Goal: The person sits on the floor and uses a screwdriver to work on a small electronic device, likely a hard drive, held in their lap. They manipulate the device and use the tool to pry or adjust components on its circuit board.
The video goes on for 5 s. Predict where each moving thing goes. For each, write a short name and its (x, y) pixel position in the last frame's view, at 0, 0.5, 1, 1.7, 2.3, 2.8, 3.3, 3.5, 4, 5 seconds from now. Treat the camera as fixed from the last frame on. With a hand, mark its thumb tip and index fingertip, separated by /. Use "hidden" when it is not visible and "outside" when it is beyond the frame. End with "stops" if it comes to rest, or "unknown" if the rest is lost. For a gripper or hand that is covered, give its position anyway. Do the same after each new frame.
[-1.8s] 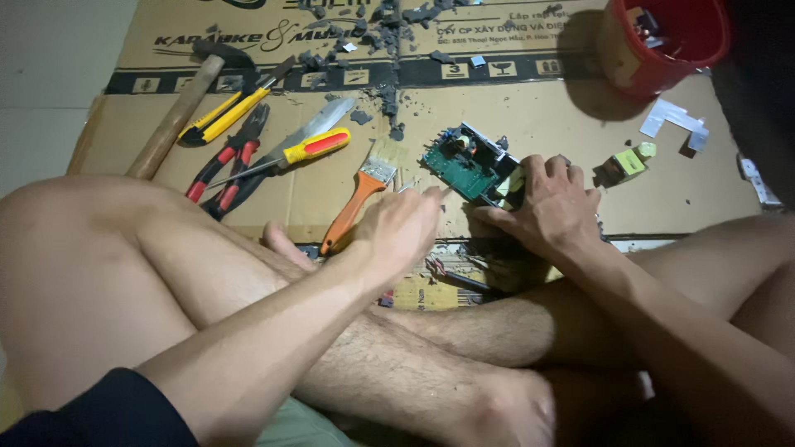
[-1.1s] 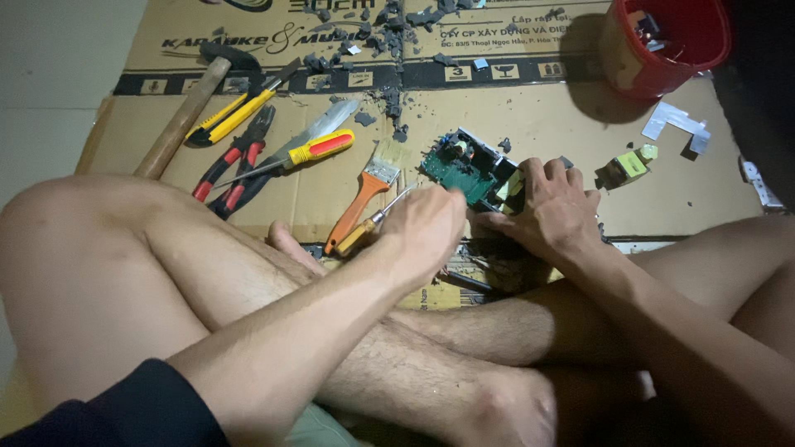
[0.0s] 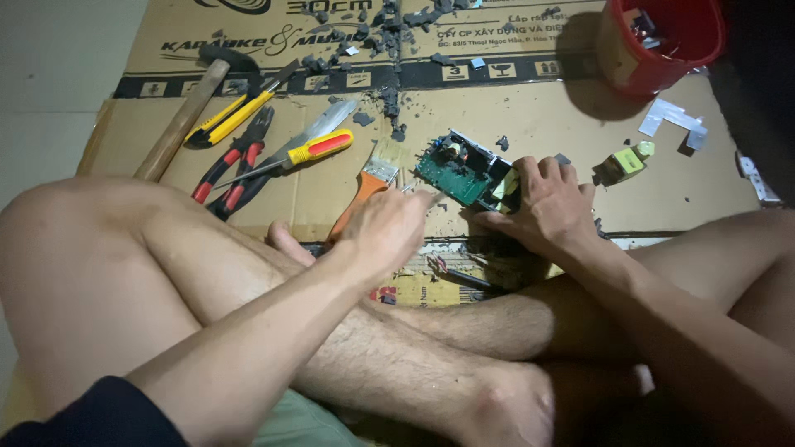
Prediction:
opened electronic device with green circuit board: (477, 174) (478, 173) (478, 173) (477, 176) (478, 195) (481, 194) (483, 194) (482, 195) (480, 195) (479, 189)
yellow-handled knife: (440, 195) hidden hidden (431, 191) (323, 201) (332, 198) (355, 199) (350, 201) (316, 199) (309, 220)
left hand: (415, 225)/(426, 229) (419, 221)/(423, 222) (414, 216)/(420, 217) (413, 213)/(422, 220) (410, 205)/(403, 215) (407, 203)/(404, 212) (419, 209)/(425, 215) (414, 207)/(420, 216) (394, 205)/(392, 213) (407, 208)/(394, 219)
right hand: (480, 214)/(519, 170) (479, 215)/(517, 171) (480, 214)/(519, 171) (484, 218)/(515, 168) (483, 226)/(503, 166) stops

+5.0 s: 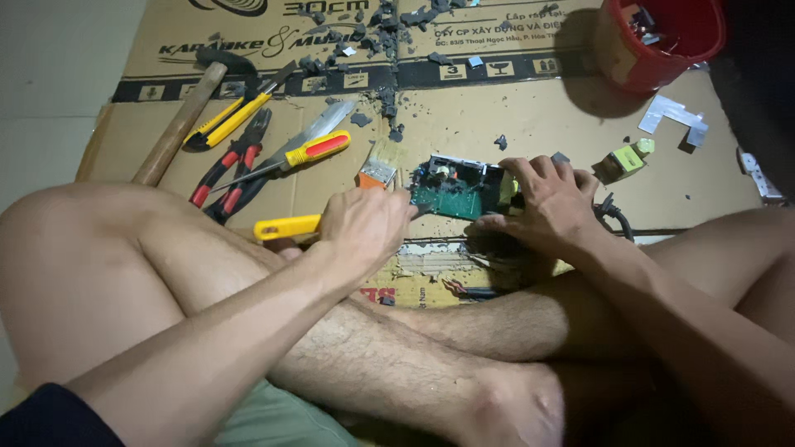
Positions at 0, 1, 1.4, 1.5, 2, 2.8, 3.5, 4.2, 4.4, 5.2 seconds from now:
opened electronic device with green circuit board: (477, 190) (477, 190) (477, 191) (477, 191) (469, 207) (468, 209) (469, 209) (472, 209) (472, 209) (483, 198)
yellow-handled knife: (308, 225) (267, 202) (320, 204) stops
yellow and red screwdriver: (296, 156) (296, 156) (296, 156) (296, 156) (296, 156) (296, 156) (296, 156) (296, 156) (296, 156) (316, 151)
small wooden-handled screwdriver: hidden (379, 218) (379, 218) (387, 212) (410, 176) (419, 181) (423, 183) hidden hidden (312, 177)
left hand: (405, 211)/(393, 222) (355, 195)/(355, 170) (382, 226)/(372, 206) (373, 235)/(362, 229) (393, 190)/(390, 202) (417, 160)/(409, 159) (409, 211)/(415, 224) (418, 216)/(424, 226) (384, 191)/(401, 197) (311, 176)/(316, 165)
right hand: (481, 218)/(503, 166) (479, 216)/(503, 162) (479, 219)/(504, 164) (481, 220)/(502, 165) (475, 239)/(494, 179) (471, 244)/(491, 181) (474, 240)/(493, 182) (474, 240)/(496, 182) (487, 241)/(496, 179) (503, 237)/(510, 170)

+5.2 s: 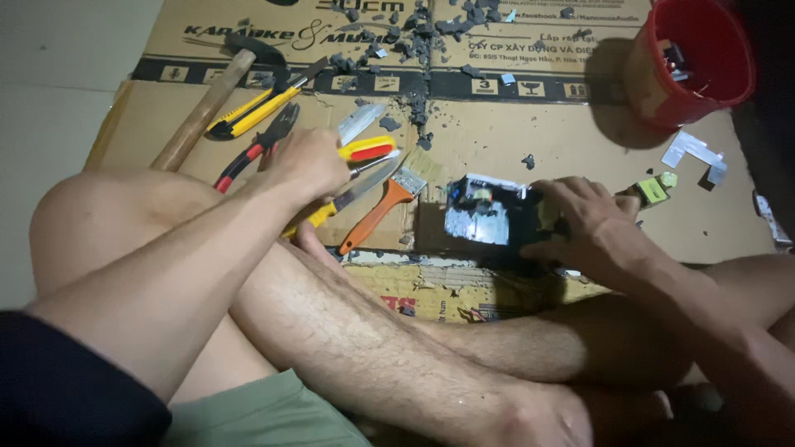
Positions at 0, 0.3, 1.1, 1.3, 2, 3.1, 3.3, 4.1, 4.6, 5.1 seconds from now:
opened electronic device with green circuit board: (507, 214) (522, 181) (516, 219) (515, 219) (513, 218) (512, 218) (510, 218) (512, 218) (510, 214) (508, 234)
yellow and red screwdriver: (350, 153) (337, 129) (433, 218) (439, 217) (436, 216) (436, 206) (431, 205) (435, 198) (427, 203) (423, 209)
left hand: (339, 176)/(343, 164) (356, 107)/(355, 118) (425, 216)/(439, 217) (438, 216)/(437, 219) (435, 217)/(442, 213) (438, 215)/(428, 195) (439, 207)/(426, 219) (443, 207)/(434, 182) (447, 199)/(440, 219) (406, 220)/(409, 210)
right hand: (524, 254)/(535, 188) (593, 193)/(562, 153) (529, 257)/(545, 176) (521, 255)/(546, 180) (519, 255)/(545, 180) (518, 255)/(540, 193) (515, 255)/(542, 194) (514, 255)/(542, 197) (519, 252)/(539, 194) (521, 274)/(528, 199)

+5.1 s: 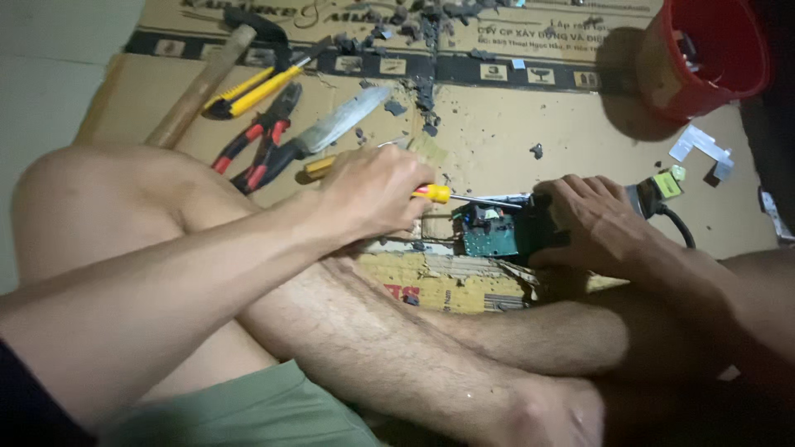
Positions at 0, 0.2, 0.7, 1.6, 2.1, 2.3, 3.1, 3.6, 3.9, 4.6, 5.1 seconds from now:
opened electronic device with green circuit board: (515, 225) (525, 206) (517, 199) (511, 214) (506, 216) (509, 219) (507, 219) (509, 218) stops
left hand: (415, 206)/(418, 196) (450, 187)/(444, 187) (432, 174)/(422, 185) (436, 177)/(431, 185) (423, 200)/(418, 207) (437, 215)/(419, 211) (425, 185)/(435, 183) (427, 189)/(433, 188) (425, 193)/(428, 196) (415, 185)/(421, 168) (423, 186)/(422, 199)
right hand: (529, 266)/(537, 190) (541, 251)/(546, 187) (535, 226)/(535, 179) (511, 248)/(533, 184) (526, 191)/(527, 188) (526, 201)/(524, 187) (525, 202)/(524, 186) (524, 203)/(525, 186) (525, 203)/(525, 186) (529, 195)/(526, 186) (530, 198)/(528, 187)

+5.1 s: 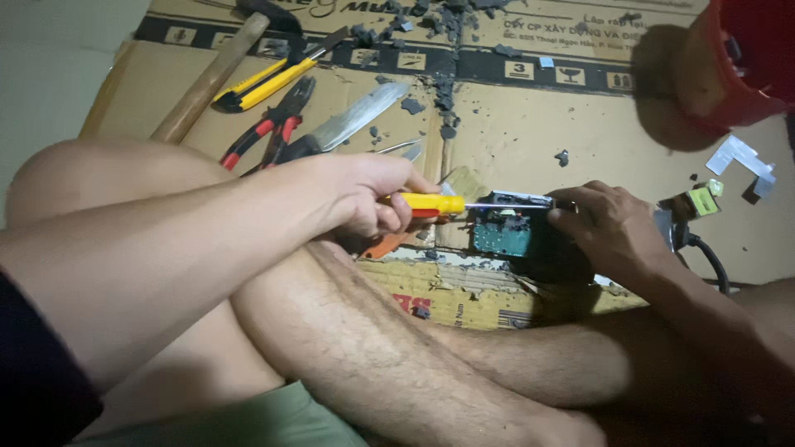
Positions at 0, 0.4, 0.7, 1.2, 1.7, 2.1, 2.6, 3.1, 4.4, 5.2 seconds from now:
yellow and red screwdriver: (445, 205) (447, 191) (446, 204) (447, 203) (449, 193) (446, 188) (449, 189) (449, 213) (452, 193) (449, 195)
left hand: (439, 195)/(438, 208) (429, 200)/(432, 180) (430, 205)/(427, 215) (435, 184)/(430, 214) (421, 171)/(427, 197) (419, 190)/(426, 177) (415, 205)/(421, 182) (440, 182)/(430, 223) (426, 202)/(434, 203) (430, 195)/(434, 194)

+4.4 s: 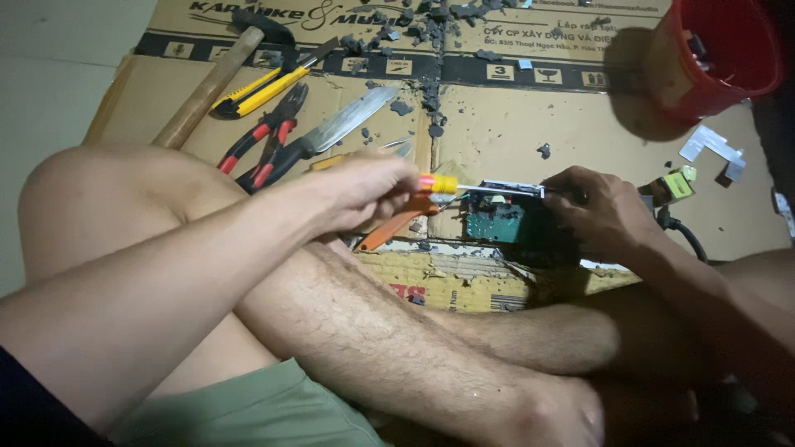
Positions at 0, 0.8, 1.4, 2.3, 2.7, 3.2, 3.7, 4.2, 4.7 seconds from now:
yellow and red screwdriver: (440, 184) (438, 188) (435, 195) (439, 188) (443, 173) (438, 184) (441, 209) (442, 190) (447, 188)
left hand: (416, 193)/(424, 194) (420, 188)/(424, 188) (425, 166)/(411, 204) (418, 165)/(418, 188) (413, 178)/(419, 152) (416, 192)/(424, 195) (425, 193)/(407, 231) (423, 167)/(417, 194) (435, 209)/(423, 177)

